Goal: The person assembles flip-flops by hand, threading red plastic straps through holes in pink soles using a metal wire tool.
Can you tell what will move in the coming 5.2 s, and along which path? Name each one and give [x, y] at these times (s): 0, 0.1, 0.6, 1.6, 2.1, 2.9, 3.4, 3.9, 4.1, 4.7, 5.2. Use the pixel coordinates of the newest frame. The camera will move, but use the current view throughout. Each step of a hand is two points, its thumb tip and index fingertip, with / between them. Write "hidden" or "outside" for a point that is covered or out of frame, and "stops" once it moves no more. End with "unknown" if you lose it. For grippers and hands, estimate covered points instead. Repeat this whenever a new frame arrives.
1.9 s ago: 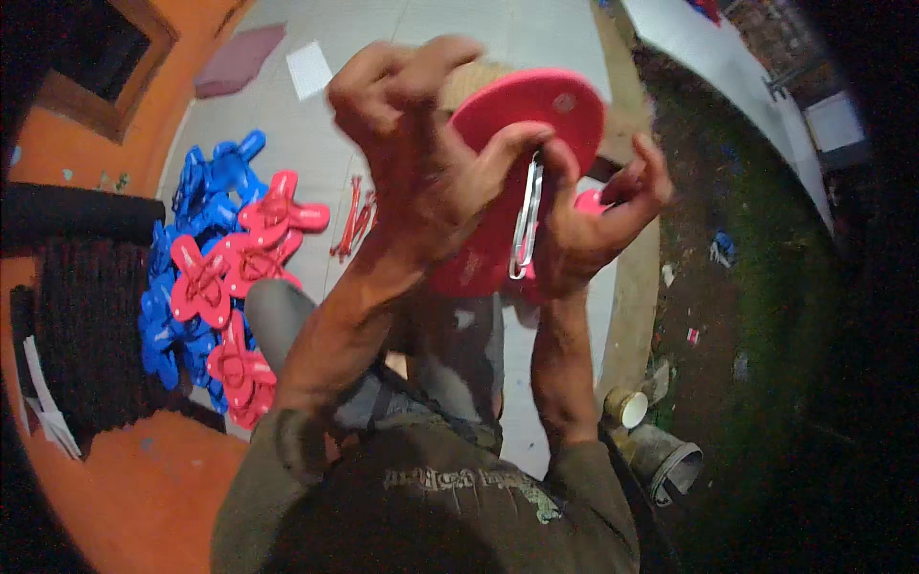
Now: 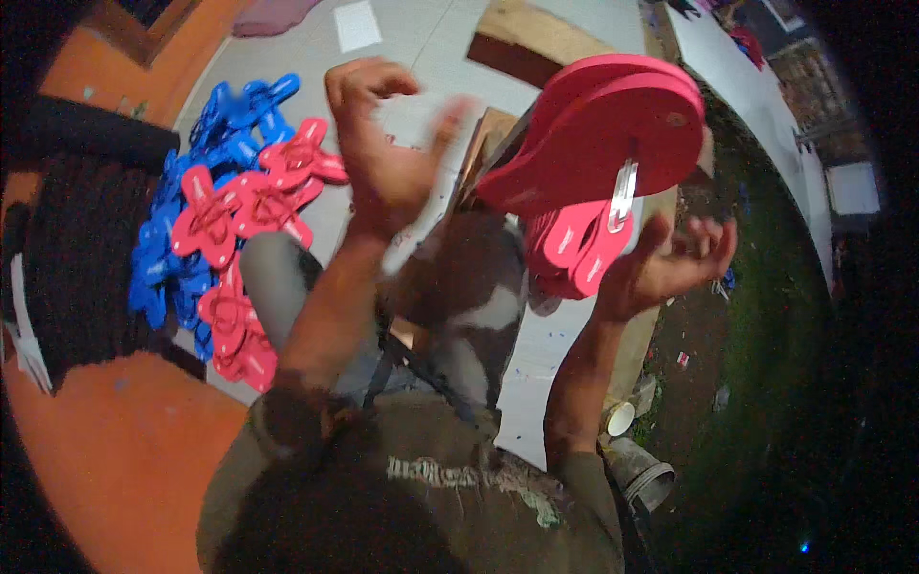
red plastic strap: [394, 176] [394, 176] [405, 205] [425, 333] [315, 375] [435, 280] [431, 317] [434, 309] [443, 303] [432, 273] [433, 308]
left hand: [450, 100]/[406, 87] [341, 121]/[341, 135] [408, 225]/[402, 229] [427, 347]/[423, 333] [343, 391]/[329, 401] [432, 289]/[430, 282] [432, 300]/[427, 313] [442, 292]/[435, 309] [448, 299]/[435, 308] [435, 272]/[422, 291] [441, 300]/[426, 311]
right hand: [637, 209]/[707, 218] [516, 269]/[549, 255] [455, 304]/[460, 300] [449, 340]/[447, 335] [578, 443]/[571, 440] [440, 255]/[446, 229] [460, 274]/[450, 281] [465, 258]/[447, 264] [467, 256]/[449, 258] [442, 315]/[429, 325] [449, 298]/[445, 294]

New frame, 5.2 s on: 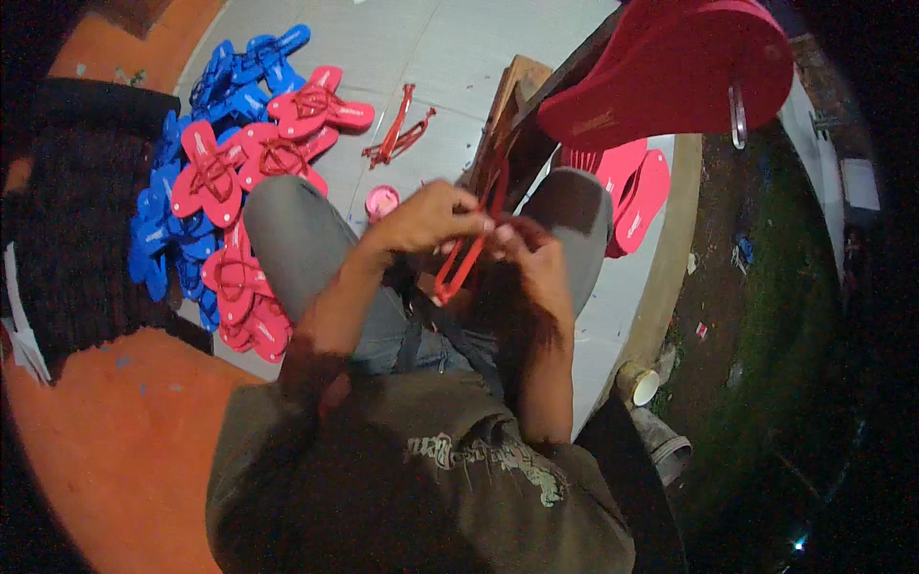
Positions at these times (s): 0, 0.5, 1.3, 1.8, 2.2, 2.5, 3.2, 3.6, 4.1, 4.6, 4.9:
pink flip-flop sole: [675, 82] [675, 82] [675, 82] [675, 82] [675, 82] [666, 75] [687, 103] [563, 257] [467, 197] [621, 238] [654, 219]
red plastic strap: [477, 237] [577, 246] [681, 268] [666, 275] [730, 174] [695, 127] [586, 283] [515, 359] [500, 326] hidden hidden
left hand: [489, 224]/[470, 238] [482, 218]/[490, 208] [478, 204]/[469, 193] [484, 206]/[470, 187] [482, 205]/[467, 187] [471, 190]/[462, 175] [758, 48]/[722, 30] [582, 256]/[557, 209] [435, 153]/[422, 128] [632, 223]/[659, 188] [656, 203]/[682, 187]
right hand: [500, 221]/[490, 220] [625, 192]/[610, 181] [706, 158]/[684, 162] [704, 143]/[677, 156] [769, 126]/[765, 107] [726, 57]/[728, 56] [758, 95]/[741, 76] [574, 263]/[583, 242] [594, 225]/[633, 186] [646, 228]/[678, 190] [682, 238]/[700, 196]

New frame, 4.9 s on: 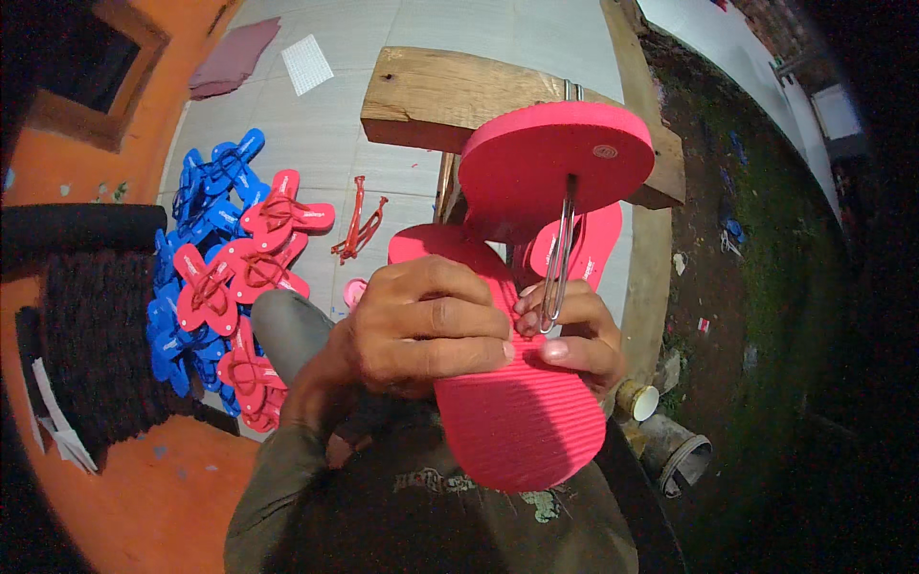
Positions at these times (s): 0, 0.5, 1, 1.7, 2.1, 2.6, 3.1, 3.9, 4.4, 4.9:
pink flip-flop sole: [505, 359] [495, 383] [513, 348] [557, 158] [516, 162] [516, 162] [516, 162] [542, 154] stops
red plastic strap: hidden hidden hidden [476, 371] [471, 289] [470, 312] [456, 290] [450, 147] [499, 317] [503, 305]
left hand: [482, 366]/[501, 353] [471, 398]/[492, 379] [493, 354]/[505, 339] [527, 203]/[477, 149] [459, 291]/[455, 280] [464, 304]/[455, 294] [404, 328]/[427, 316] [500, 155]/[471, 121] [557, 181]/[516, 126] [553, 175]/[516, 133]
right hand: [518, 381]/[529, 349] [537, 364]/[537, 347] [526, 355]/[562, 323] [595, 186]/[597, 200] [450, 306]/[457, 289] [478, 329]/[462, 333] [553, 333]/[550, 324] [554, 242]/[537, 245] [564, 319]/[531, 277] [553, 316]/[515, 294]

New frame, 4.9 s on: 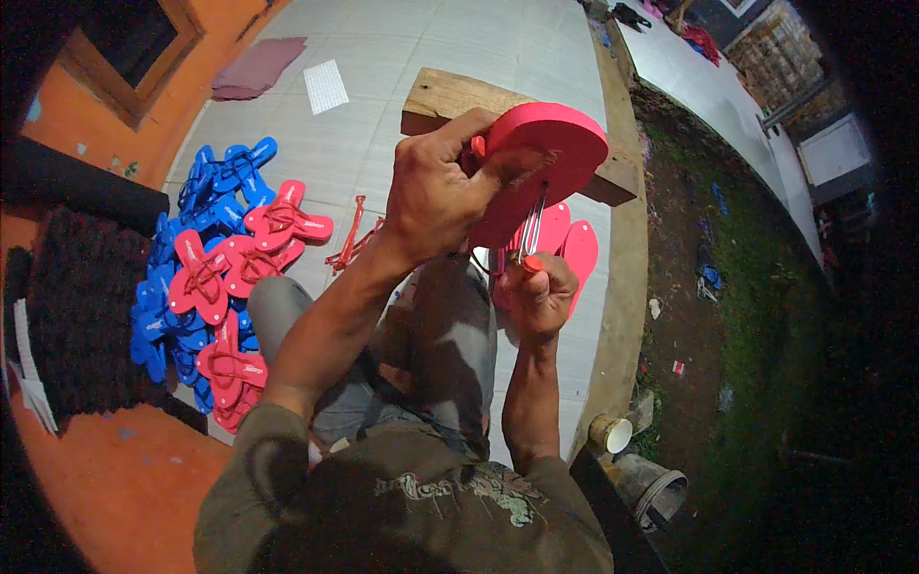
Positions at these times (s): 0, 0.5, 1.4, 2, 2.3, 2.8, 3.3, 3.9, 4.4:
pink flip-flop sole: [531, 172] [523, 172] [526, 176] [511, 189] [501, 192] [528, 312] [544, 317] [585, 170] [562, 175]
red plastic strap: [495, 267] [492, 275] [488, 257] [482, 318] [478, 349] [471, 399] hidden hidden [399, 265]
left hand: [538, 160]/[514, 136] [526, 156]/[512, 132] [525, 153]/[517, 135] [494, 175]/[503, 139] [493, 176]/[492, 144] [481, 345]/[484, 313] [516, 285]/[519, 249] [507, 158]/[493, 137] [318, 264]/[335, 261]
right hand: [536, 282]/[504, 272] [533, 264]/[506, 270] [571, 179]/[580, 165] [589, 175]/[541, 169] [580, 167]/[534, 159] [534, 357]/[549, 320] [560, 297]/[574, 284] [580, 177]/[619, 149] [584, 161]/[601, 146]

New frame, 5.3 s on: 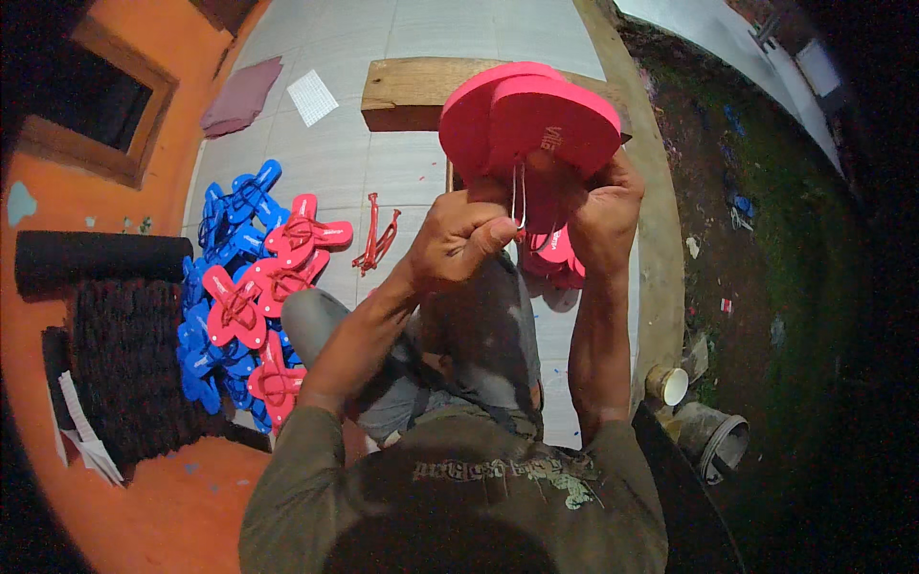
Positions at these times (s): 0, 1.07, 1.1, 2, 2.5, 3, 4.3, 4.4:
pink flip-flop sole: [549, 151] [585, 162] [586, 158] outside [501, 32] [481, 36] [460, 158] [417, 150]
red plastic strap: [517, 232] [552, 263] [554, 260] [524, 105] [501, 32] hidden [466, 186] [419, 171]
left hand: [511, 225]/[495, 243] [554, 161]/[543, 143] [552, 150]/[542, 136] outside [474, 24]/outside [482, 73]/[475, 62] [391, 190]/[389, 187] [370, 190]/[375, 185]
right hand: [542, 158]/[553, 126] [582, 194]/[590, 166] [582, 186]/[590, 159] [550, 59]/[538, 31] [499, 18]/[498, 13] [498, 70]/[497, 64] [501, 127]/[493, 120] [479, 123]/[465, 117]

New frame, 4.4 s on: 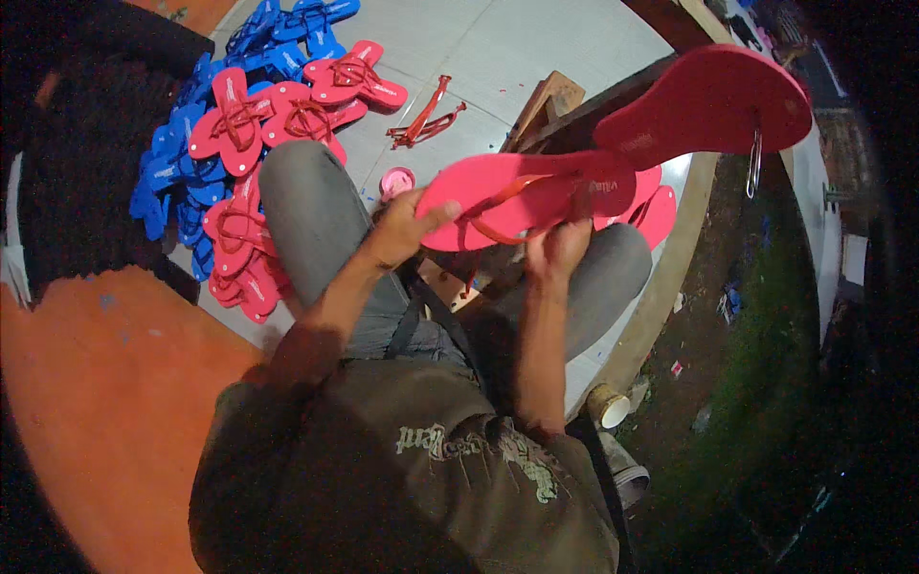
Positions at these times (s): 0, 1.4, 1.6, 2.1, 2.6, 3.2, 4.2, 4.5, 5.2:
pink flip-flop sole: [524, 198] [455, 228] stops
pink flip-flop sole: [704, 106] [704, 106] [704, 106] [710, 107] [700, 136] [602, 215] [676, 226] [693, 207] [705, 107]
red plastic strap: hidden [554, 267] [609, 122] [585, 91] [700, 147] [589, 261] hidden hidden hidden
left hand: [449, 200]/[451, 186] [593, 192]/[593, 189] [659, 161]/[663, 146] [711, 183]/[724, 174] [768, 104]/[736, 95] [608, 285]/[581, 254] [690, 235]/[717, 210] [708, 218]/[726, 200] [633, 108]/[600, 90]
right hand: [587, 198]/[578, 179] [581, 235]/[564, 237] [718, 192]/[716, 184] [778, 99]/[762, 94] [787, 139]/[757, 121] [653, 267]/[679, 241] [716, 249]/[717, 220] [727, 240]/[727, 213] [623, 163]/[625, 162]

